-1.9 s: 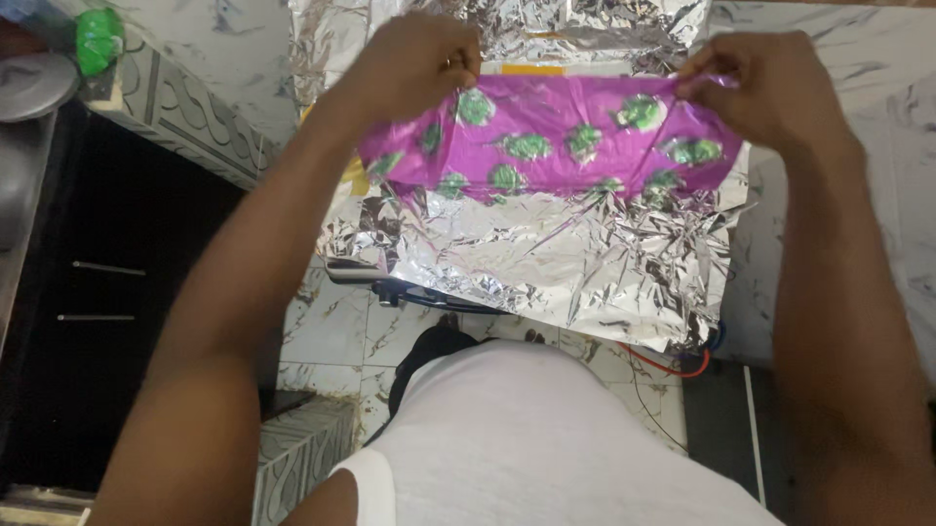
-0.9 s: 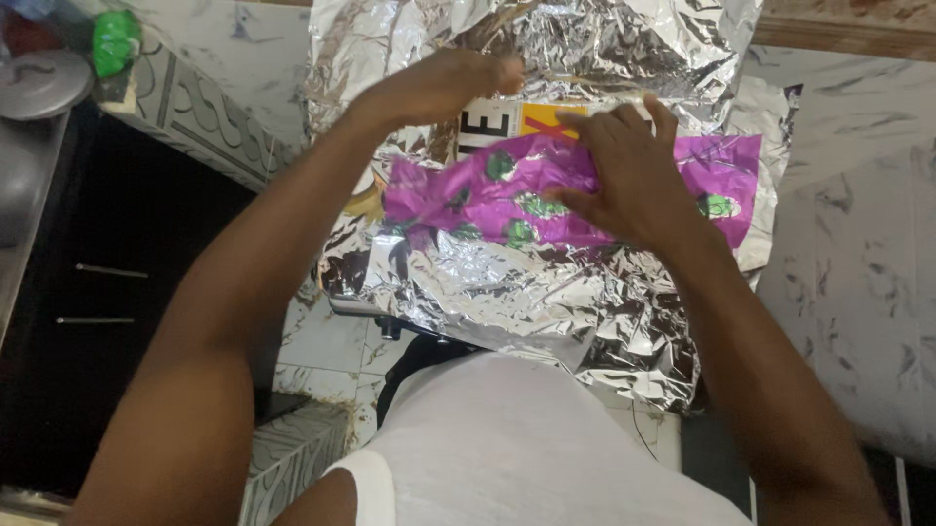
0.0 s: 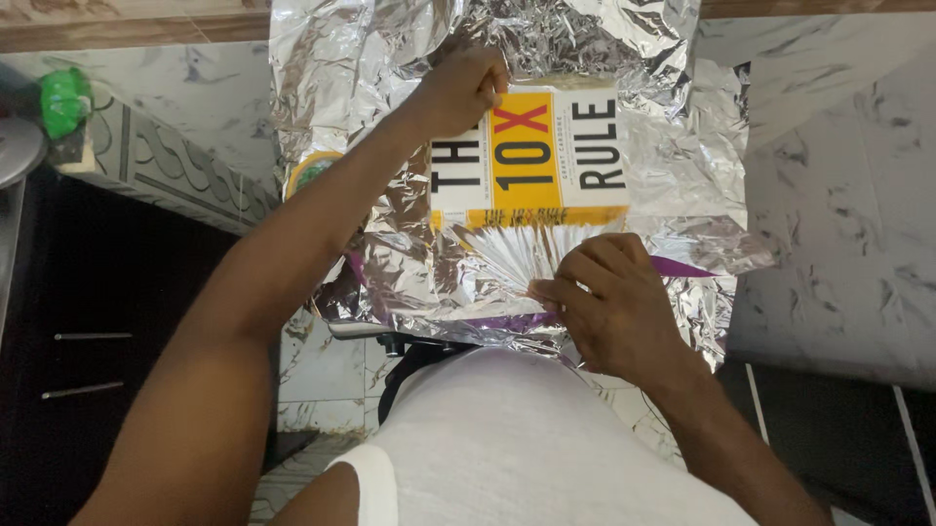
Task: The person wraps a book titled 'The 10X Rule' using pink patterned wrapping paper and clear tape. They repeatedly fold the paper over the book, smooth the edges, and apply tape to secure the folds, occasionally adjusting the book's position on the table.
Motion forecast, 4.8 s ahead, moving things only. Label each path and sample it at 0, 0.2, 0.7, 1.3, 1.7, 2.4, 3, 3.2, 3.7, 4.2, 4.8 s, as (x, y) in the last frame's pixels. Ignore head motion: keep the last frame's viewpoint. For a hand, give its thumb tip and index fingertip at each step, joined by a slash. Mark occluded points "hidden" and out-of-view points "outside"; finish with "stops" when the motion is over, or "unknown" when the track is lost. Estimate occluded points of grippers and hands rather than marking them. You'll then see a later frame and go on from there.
The 10X Rule book: (526, 153) (527, 149) (518, 141) (518, 141) (518, 141) (518, 141) (518, 141) (518, 141) (518, 141) (542, 81) (552, 86)
pink patterned foil wrapping paper: (541, 251) (542, 251) (547, 238) (577, 147) (575, 144) (556, 146) (538, 133) (546, 130) (542, 143) (544, 147) (548, 153)
left hand: (498, 96)/(494, 87) (500, 91)/(495, 81) (505, 289)/(544, 200) (440, 115)/(443, 103) (454, 97)/(448, 86) (341, 160)/(330, 120) (368, 191)/(361, 185) (369, 179)/(354, 176) (402, 134)/(366, 100) (586, 233)/(564, 174) (568, 215)/(551, 157)
right hand: (561, 305)/(539, 285) (562, 310)/(539, 289) (564, 265)/(550, 243) (684, 114)/(687, 92) (673, 105)/(680, 89) (645, 126)/(671, 81) (561, 217)/(543, 169) (563, 206)/(550, 151) (563, 152)/(570, 79) (531, 112)/(551, 84) (540, 108)/(553, 88)

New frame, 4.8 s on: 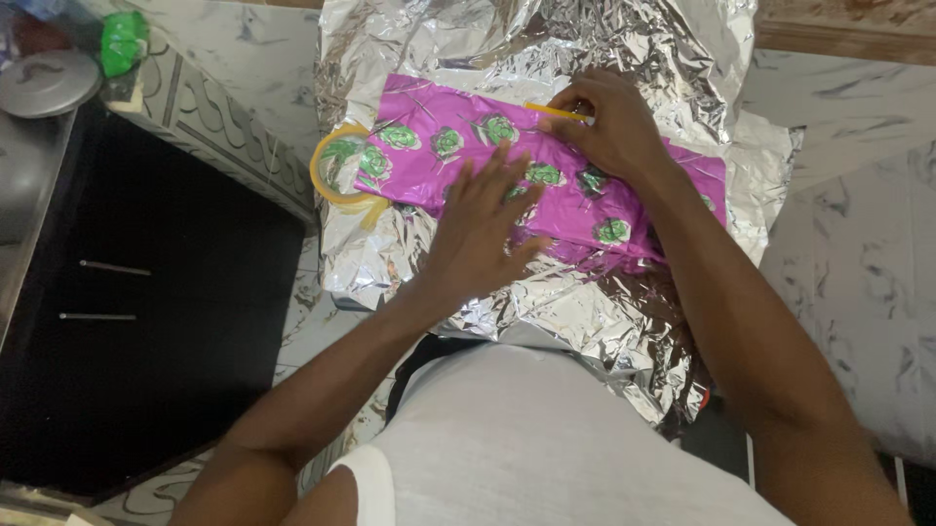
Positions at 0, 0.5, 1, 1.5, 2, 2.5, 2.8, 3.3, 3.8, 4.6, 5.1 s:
The 10X Rule book: (553, 113) (555, 111) (536, 124) (533, 147) (537, 146) (548, 146) (551, 134) hidden hidden hidden hidden
pink patterned foil wrapping paper: (541, 175) (543, 180) (551, 196) (546, 218) (548, 216) (555, 220) (560, 211) (565, 154) stops
left hand: (548, 242)/(541, 181) (481, 121)/(475, 65) (468, 158)/(457, 138) (449, 193)/(440, 171) (447, 202)/(440, 181) (450, 217)/(444, 200) (454, 197)/(445, 183) (466, 62)/(459, 43) (457, 69)/(458, 59) (537, 203)/(532, 150) (541, 202)/(532, 134)
right hand: (543, 129)/(559, 111) (544, 140)/(556, 100) (558, 103)/(561, 104) (546, 152)/(552, 121) (546, 137)/(563, 119) (561, 108)/(575, 90) (562, 88)/(572, 79) (710, 78)/(696, 80) (687, 130)/(688, 131) (595, 199)/(601, 155) (587, 188)/(602, 123)

